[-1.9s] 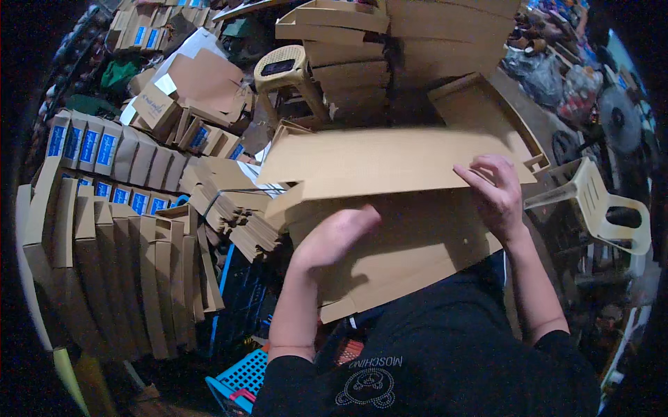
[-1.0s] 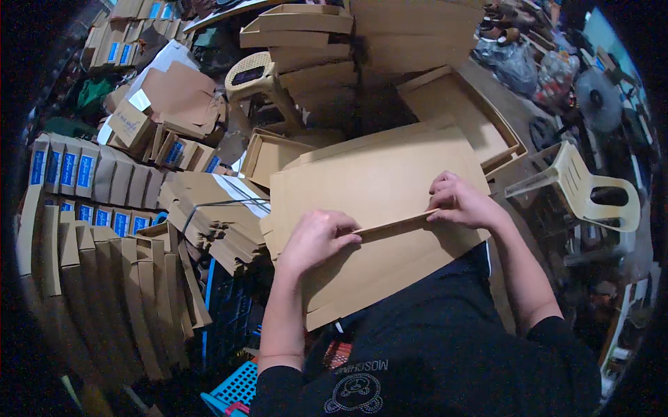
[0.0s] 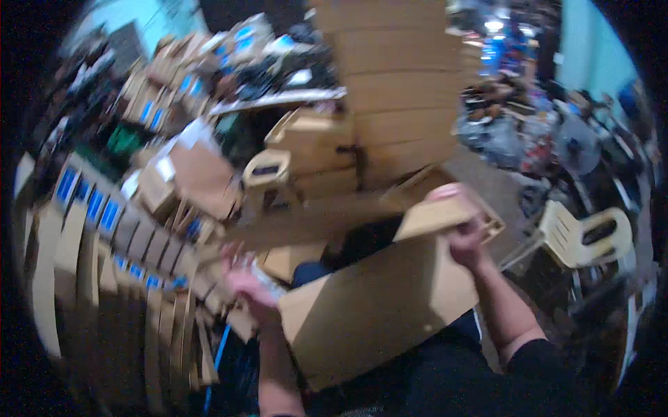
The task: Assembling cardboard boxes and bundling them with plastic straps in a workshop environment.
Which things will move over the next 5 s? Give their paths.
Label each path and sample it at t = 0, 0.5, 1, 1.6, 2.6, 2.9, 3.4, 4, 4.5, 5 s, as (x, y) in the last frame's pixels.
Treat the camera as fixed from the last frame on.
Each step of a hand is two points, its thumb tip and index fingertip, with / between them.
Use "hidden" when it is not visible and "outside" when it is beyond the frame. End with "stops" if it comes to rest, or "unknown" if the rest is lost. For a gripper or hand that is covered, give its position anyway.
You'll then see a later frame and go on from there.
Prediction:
cardboard box lid blank (shallow tray): (339, 219) (339, 274) (350, 274) (349, 299) (359, 296) (360, 294) (358, 287) (355, 285) (350, 281) (350, 281)
left hand: (235, 266)/(232, 255) (235, 305)/(253, 295) (256, 296)/(258, 293) (278, 325)/(278, 309) (305, 303)/(286, 308) (311, 296)/(290, 306) (319, 305)/(293, 301) (311, 290)/(286, 295) (297, 280)/(283, 292) (308, 293)/(282, 296)
right hand: (430, 221)/(435, 201) (397, 268)/(396, 249) (402, 261)/(415, 253) (408, 262)/(414, 268) (433, 277)/(432, 277) (438, 270)/(427, 276) (435, 286)/(424, 283) (416, 343)/(411, 309) (413, 309)/(411, 297) (425, 307)/(413, 309)

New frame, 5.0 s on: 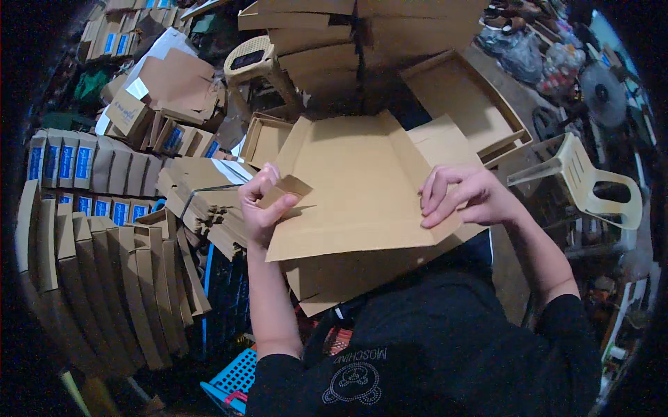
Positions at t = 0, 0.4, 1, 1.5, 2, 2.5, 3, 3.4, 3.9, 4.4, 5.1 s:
cardboard box lid blank (shallow tray): (350, 179) (352, 176) (356, 168) (356, 166) (368, 159) (362, 151) (364, 156) (362, 152) (360, 149) (359, 145) (372, 154)
left hand: (295, 196)/(264, 202) (302, 199)/(274, 199) (299, 174)/(293, 182) (272, 175)/(275, 176) (339, 207)/(338, 194) (350, 209)/(352, 203) (358, 229)/(352, 223) (367, 226)/(361, 222) (368, 231)/(363, 226) (368, 225)/(364, 225) (371, 242)/(365, 235)
right hand: (444, 221)/(430, 223) (438, 234)/(424, 231) (465, 204)/(434, 163) (431, 155)/(429, 135) (434, 194)/(417, 181) (435, 219)/(418, 186) (441, 241)/(427, 192) (443, 233)/(426, 201) (444, 225)/(430, 198) (440, 225)/(423, 201) (462, 227)/(447, 197)

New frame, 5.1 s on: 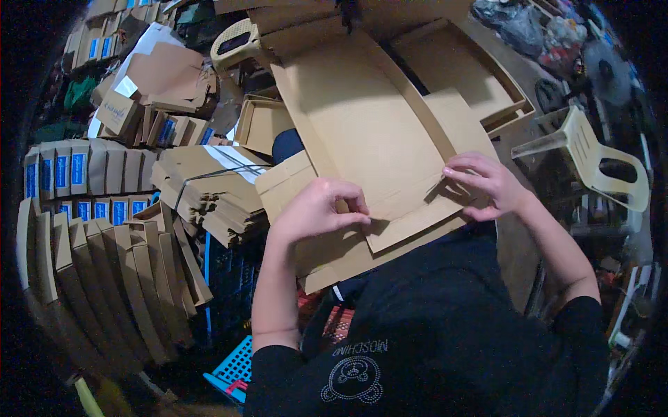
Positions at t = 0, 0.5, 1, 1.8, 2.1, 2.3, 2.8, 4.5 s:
cardboard box lid blank (shallow tray): (363, 127) (366, 132) (363, 136) (363, 140) (368, 141) (374, 147) (369, 140) (362, 133)
left hand: (367, 220)/(360, 214) (375, 220)/(370, 215) (376, 225)/(374, 222) (370, 259)/(375, 216) (366, 242)/(372, 206) (358, 220)/(370, 195) (359, 241)/(386, 213) (406, 222)/(395, 220)
right hand: (464, 203)/(446, 171) (461, 194)/(441, 183) (458, 200)/(437, 185) (464, 226)/(439, 183) (462, 204)/(442, 173) (458, 188)/(443, 165) (452, 204)/(436, 188) (432, 222)/(422, 210)

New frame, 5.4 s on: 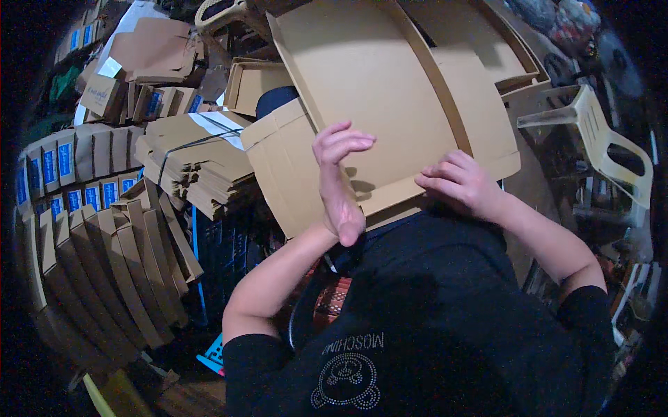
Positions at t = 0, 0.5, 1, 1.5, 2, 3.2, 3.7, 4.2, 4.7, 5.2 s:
cardboard box lid blank (shallow tray): (365, 94) (367, 87) (369, 95) (369, 94) (370, 94) (363, 111) (381, 126) (374, 111) (386, 105) (394, 98)
left hand: (347, 255)/(363, 140) (405, 222)/(394, 198) (403, 201)/(395, 192) (409, 196)/(406, 185) (409, 195)/(402, 186) (374, 197)/(352, 151) (385, 195)/(392, 181) (251, 126)/(239, 90) (304, 150)/(317, 129) (347, 168)/(339, 151)
right hand: (435, 193)/(422, 178) (422, 194)/(416, 177) (465, 180)/(474, 145) (461, 179)/(461, 150) (451, 178)/(447, 167) (483, 158)/(470, 154) (431, 197)/(420, 176) (482, 118)/(468, 105) (449, 186)/(438, 164) (466, 164)/(462, 150)

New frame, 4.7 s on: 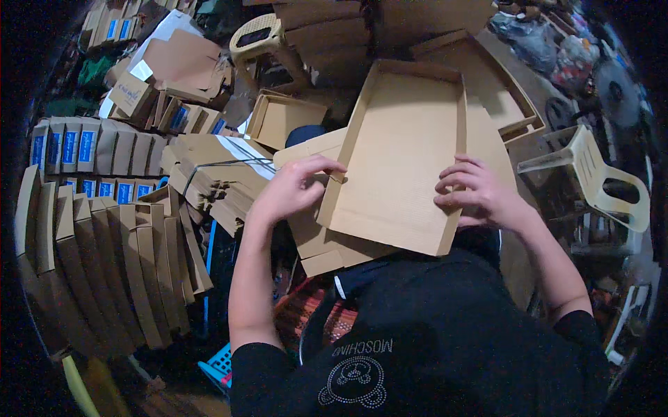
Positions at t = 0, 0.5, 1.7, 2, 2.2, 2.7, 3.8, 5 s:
cardboard box lid blank (shallow tray): (402, 151) (409, 145) (403, 147) (407, 147) (408, 147) (406, 132) (399, 130) (399, 135)
left hand: (327, 184)/(341, 167) (365, 204)/(359, 188) (377, 193)/(378, 185) (383, 206)/(387, 191) (383, 241)/(387, 188) (374, 218)/(392, 202) (401, 213)/(396, 200) (399, 225)/(382, 217)
right hand: (451, 223)/(443, 204) (467, 204)/(464, 192) (475, 206)/(457, 185) (470, 198)/(459, 178) (475, 193)/(463, 169) (472, 213)/(450, 191) (450, 210)/(442, 196) (446, 208)/(452, 202)

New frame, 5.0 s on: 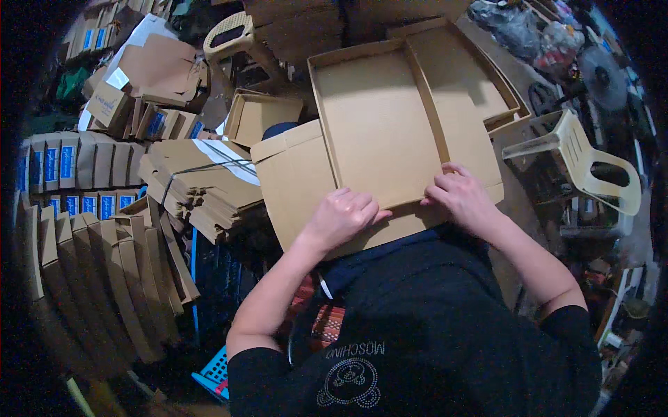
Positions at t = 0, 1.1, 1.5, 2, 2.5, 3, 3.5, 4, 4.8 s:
cardboard box lid blank (shallow tray): (378, 127) (384, 120) (359, 111) (335, 104) (293, 112) (243, 108) (260, 113) (245, 117) hidden
large flat cardboard box blank: (397, 222) (397, 222) (397, 222) (397, 222) (397, 222) (397, 222) (397, 222) (387, 169) (453, 5)
left hand: (383, 219)/(364, 212) (333, 186)/(332, 177) (309, 149)/(308, 130) (288, 144)/(295, 126) (265, 128)/(280, 123) (230, 105)/(233, 110) (236, 104)/(232, 106) (344, 150)/(322, 121) (248, 87)/(221, 86)
right hand: (430, 199)/(436, 193) (456, 192)/(445, 183) (444, 198)/(424, 187) (436, 180)/(441, 170) (464, 127)/(461, 126) (420, 152)/(421, 130) (422, 163)/(422, 147) (467, 131)/(471, 113) (508, 131)/(503, 125)

